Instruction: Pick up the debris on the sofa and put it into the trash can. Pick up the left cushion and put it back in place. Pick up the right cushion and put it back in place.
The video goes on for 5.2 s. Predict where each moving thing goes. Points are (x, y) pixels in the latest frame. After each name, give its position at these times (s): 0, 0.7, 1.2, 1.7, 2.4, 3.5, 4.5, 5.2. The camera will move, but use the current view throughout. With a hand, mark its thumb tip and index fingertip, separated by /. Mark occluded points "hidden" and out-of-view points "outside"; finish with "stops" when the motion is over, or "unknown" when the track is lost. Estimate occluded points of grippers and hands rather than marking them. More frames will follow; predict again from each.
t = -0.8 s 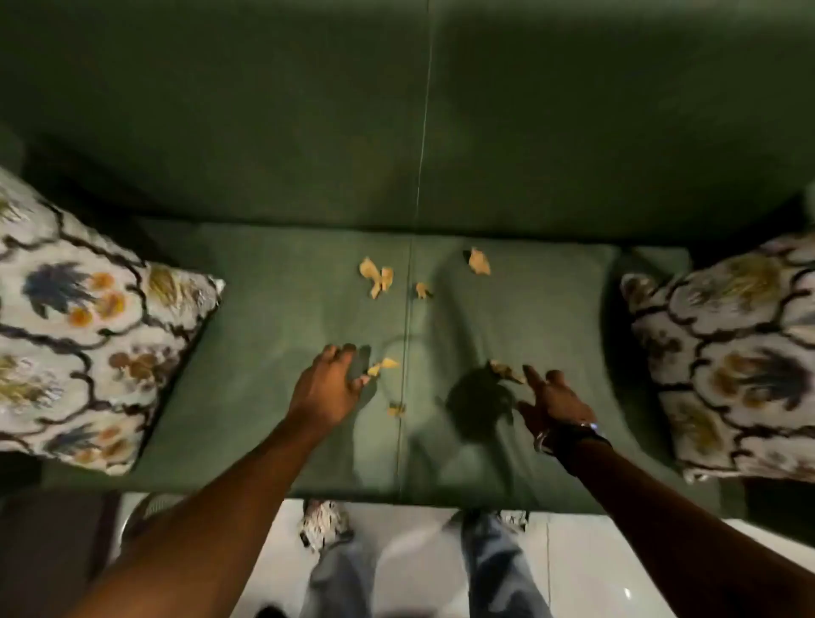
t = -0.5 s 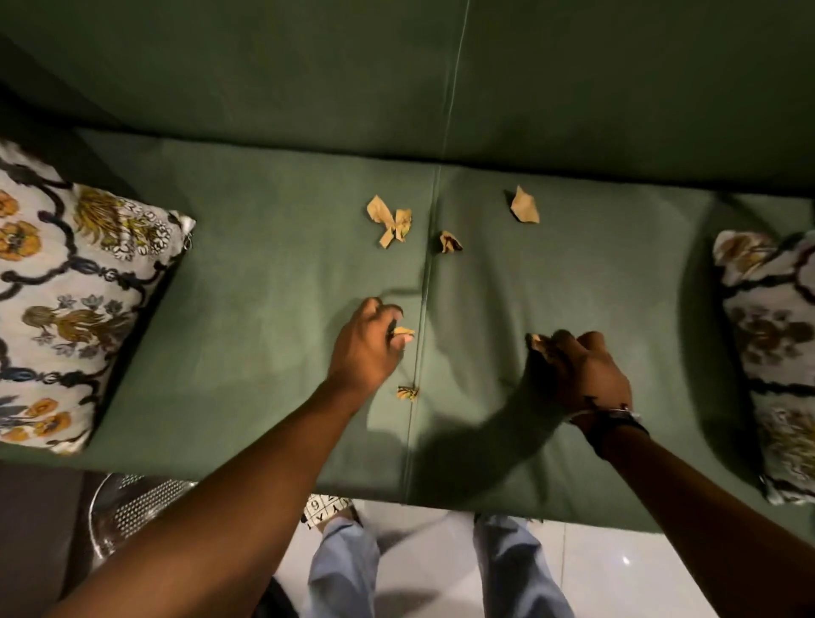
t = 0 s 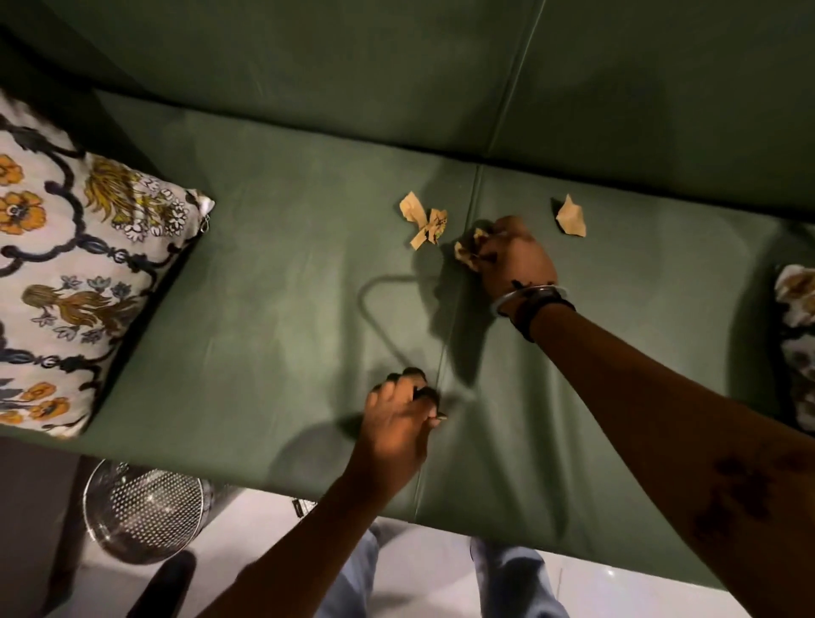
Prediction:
twisted tan paper scrap: (423, 220) (423, 220) (423, 220) (423, 220) (438, 239) hidden hidden hidden
small crumpled tan scrap: (465, 255) (345, 301) hidden hidden hidden hidden hidden hidden
flat tan paper scrap: (570, 217) (570, 217) (570, 217) (570, 217) (531, 223) (76, 309) hidden hidden
tiny crumpled tan scrap: (439, 418) (170, 473) hidden hidden hidden hidden hidden hidden
brown paper scrap: (480, 236) (365, 283) hidden hidden hidden hidden hidden hidden
floral cushion: (70, 261) (70, 261) (70, 261) (70, 261) (70, 261) (70, 261) (218, 18) (437, 147)
left hand: (439, 413)/(435, 416) (166, 482)/(166, 488) (112, 541)/(114, 529) (271, 360)/(258, 337) (416, 247)/(423, 250) (42, 520)/(54, 516) outside outside/(807, 262)
right hand: (482, 248)/(484, 239) (376, 304)/(373, 316) (130, 525)/(113, 492) (398, 294)/(409, 265) (538, 218)/(532, 232) (82, 305)/(64, 307) (216, 108)/(297, 46) outside

